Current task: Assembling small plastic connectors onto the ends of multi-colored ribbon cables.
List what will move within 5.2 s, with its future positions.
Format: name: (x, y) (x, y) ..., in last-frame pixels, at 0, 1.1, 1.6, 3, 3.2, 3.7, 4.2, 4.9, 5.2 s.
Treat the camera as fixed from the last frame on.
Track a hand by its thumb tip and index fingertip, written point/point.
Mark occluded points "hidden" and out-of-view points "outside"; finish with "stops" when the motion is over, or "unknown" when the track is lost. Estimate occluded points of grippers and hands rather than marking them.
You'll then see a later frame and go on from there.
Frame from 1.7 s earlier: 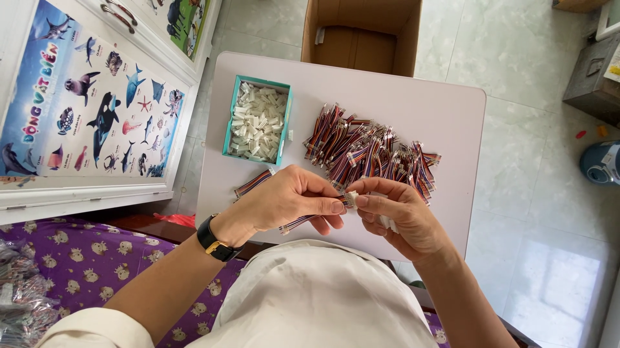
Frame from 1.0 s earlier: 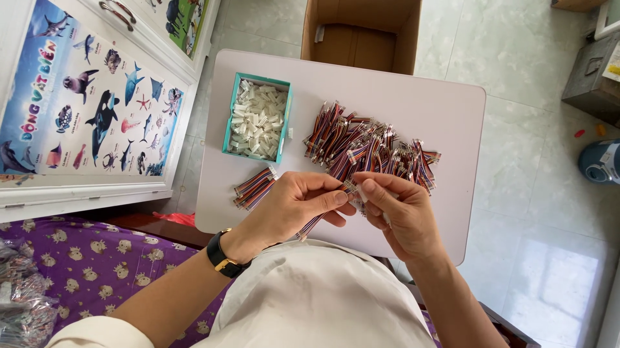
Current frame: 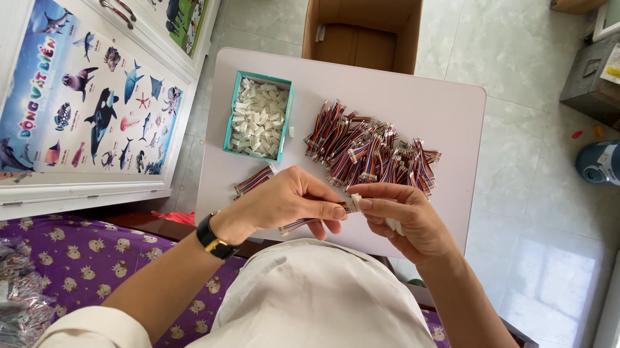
multi-colored ribbon cable: (312, 218) (313, 219) (322, 205) (353, 189) (347, 176) (324, 169) (316, 174) (316, 177) (311, 180)
small white plastic connector: (356, 200) (353, 206) (352, 198) (366, 187) (366, 176) (349, 173) (344, 179) (339, 182) (335, 184)
left hand: (342, 212)/(350, 207) (346, 217)/(344, 218) (339, 202)/(341, 216) (355, 195)/(343, 212) (349, 182)/(348, 181) (337, 181)/(333, 182) (333, 178)/(326, 184) (332, 186)/(324, 191) (328, 189)/(321, 194)
right hand: (363, 206)/(354, 187) (356, 214)/(355, 199) (353, 204)/(353, 190) (357, 193)/(353, 185) (357, 184)/(353, 175) (351, 179)/(347, 170) (348, 184)/(342, 175) (340, 189)/(340, 180) (336, 191)/(334, 183)

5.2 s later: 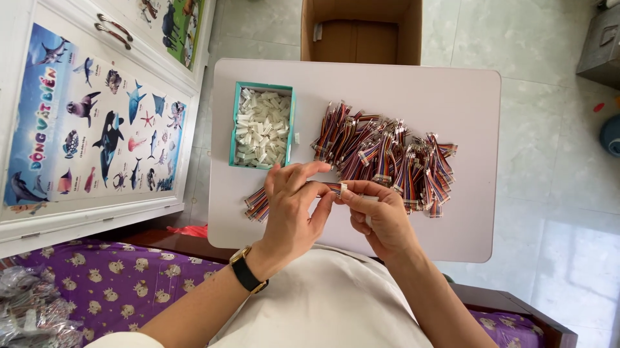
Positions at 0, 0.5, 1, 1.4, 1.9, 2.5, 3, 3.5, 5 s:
multi-colored ribbon cable: (318, 189) (320, 191) (273, 192) (272, 195) (271, 200) (271, 200) (271, 200) (271, 200) hidden
small white plastic connector: (343, 189) (342, 190) (288, 190) (289, 186) (290, 180) (290, 180) (290, 180) (290, 180) hidden
multi-colored ribbon cable: hidden hidden hidden (423, 178) (342, 166) (338, 178) (343, 215) (338, 225) (317, 225)
left hand: (337, 193)/(329, 199) (335, 198)/(327, 203) (286, 192)/(279, 189) (304, 194)/(300, 191) (354, 172)/(368, 178) (342, 167)/(354, 167) (360, 202)/(368, 205) (356, 208)/(362, 212) (343, 223)/(346, 226)
right hand: (345, 194)/(343, 186) (340, 198)/(340, 191) (356, 163)/(369, 183) (409, 159)/(400, 176) (362, 198)/(354, 210) (348, 205)/(343, 209) (372, 184)/(363, 183) (363, 188)/(353, 188) (367, 212)/(357, 196)

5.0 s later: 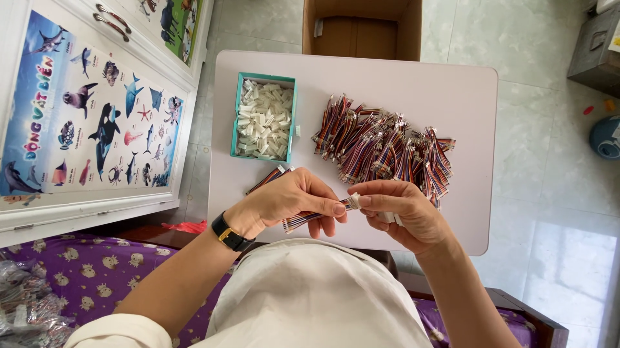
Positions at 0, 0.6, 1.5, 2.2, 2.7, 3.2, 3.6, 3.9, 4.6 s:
multi-colored ribbon cable: (316, 214) (313, 213) (314, 213) (323, 202) (316, 206) (323, 202) (321, 200) (320, 199) (276, 189)
small white plastic connector: (355, 201) (353, 199) (352, 201) (349, 200) (349, 194) (352, 195) (347, 198) (347, 199) (294, 183)
left hand: (341, 211)/(344, 215) (342, 210)/(341, 213) (343, 211)/(343, 214) (342, 208)/(339, 217) (340, 191)/(341, 205) (340, 192)/(343, 208) (337, 199)/(337, 217) (338, 198)/(339, 216) (292, 190)/(294, 192)
right hand: (366, 203)/(355, 187) (361, 202)/(353, 187) (360, 206)/(355, 191) (352, 205)/(353, 195) (351, 199)/(351, 189) (353, 198)/(352, 187) (347, 204)/(347, 193) (348, 200)/(346, 190) (400, 184)/(396, 191)

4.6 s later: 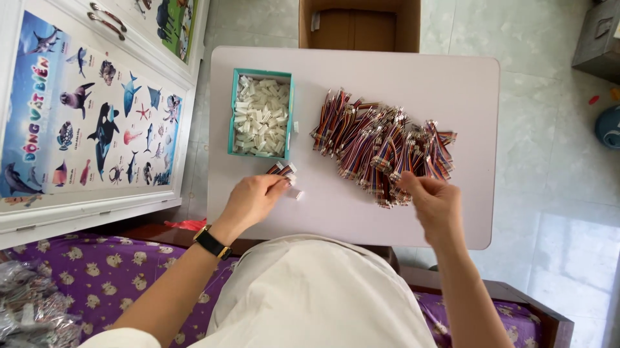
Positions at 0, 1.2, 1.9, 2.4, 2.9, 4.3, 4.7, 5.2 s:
multi-colored ribbon cable: hidden hidden (403, 177) (360, 164) (352, 208) (271, 181) (289, 192) (307, 212)
left hand: (290, 186)/(292, 188) (350, 194)/(356, 189) (375, 194)/(383, 192) (366, 177)/(377, 173) (368, 196)/(379, 198) (284, 163)/(290, 167) (305, 191)/(305, 190) (326, 205)/(332, 208)
right hand: (400, 178)/(396, 184) (406, 187)/(415, 188) (411, 191)/(412, 200) (366, 193)/(356, 202) (380, 175)/(367, 171) (331, 189)/(333, 183) (327, 190)/(332, 182) (340, 202)/(337, 196)

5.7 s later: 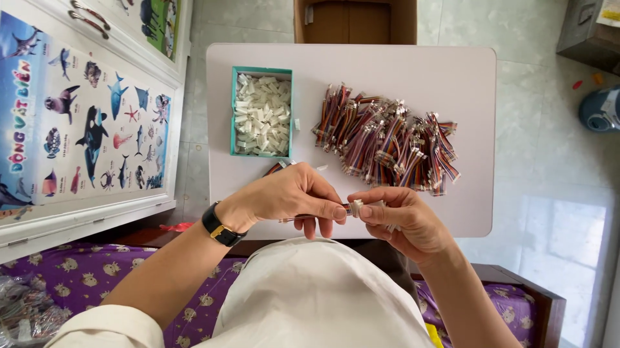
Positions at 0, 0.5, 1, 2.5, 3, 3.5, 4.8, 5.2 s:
multi-colored ribbon cable: (314, 215) (325, 214) (317, 205) (323, 192) (321, 192) (327, 191) (340, 173) (328, 182)
small white plastic connector: (356, 208) (365, 205) (358, 197) (354, 189) (358, 186) (360, 186) (361, 176) (349, 184)
left hand: (341, 217)/(342, 220) (350, 215)/(350, 220) (346, 207)/(345, 213) (348, 198)/(343, 207) (340, 181)/(341, 197) (338, 192)/(343, 204) (343, 179)/(337, 182) (339, 183)/(334, 188)
right hand: (364, 212)/(356, 196) (371, 208)/(362, 190) (367, 201)/(356, 182) (356, 196)/(353, 182) (358, 191)/(357, 178) (359, 192)/(357, 179) (359, 179)/(358, 168) (348, 187)/(346, 178)

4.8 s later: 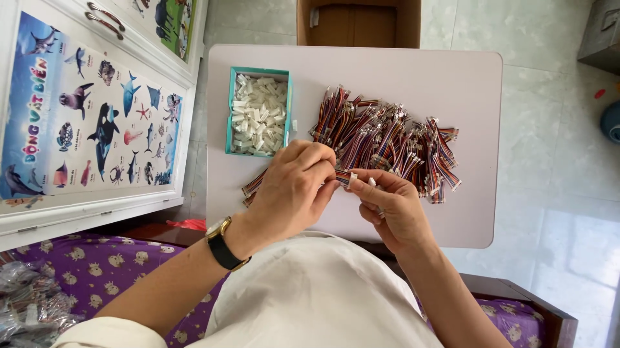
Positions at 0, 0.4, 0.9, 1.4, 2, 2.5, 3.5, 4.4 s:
multi-colored ribbon cable: (329, 177) (319, 186) (323, 183) (279, 183) (272, 200) hidden hidden hidden
small white plastic connector: (352, 181) (341, 188) (344, 185) (296, 183) (294, 189) hidden hidden hidden
multi-colored ribbon cable: hidden hidden hidden (437, 176) (374, 169) (360, 159) (345, 189) (356, 200)
small white plastic connector: hidden hidden hidden hidden hidden hidden (379, 159) (367, 188)
left hand: (336, 183)/(330, 185) (332, 187)/(327, 191) (334, 193)/(329, 196) (289, 187)/(287, 182) (376, 184)/(388, 180) (374, 175)/(380, 172) (361, 172)/(370, 174) (364, 206)/(374, 203)
right hand: (352, 183)/(353, 172) (342, 190)/(341, 181) (344, 188)/(343, 179) (430, 178)/(430, 187) (393, 190)/(382, 200) (369, 192)/(359, 192) (391, 157)/(375, 150) (378, 194)/(370, 174)

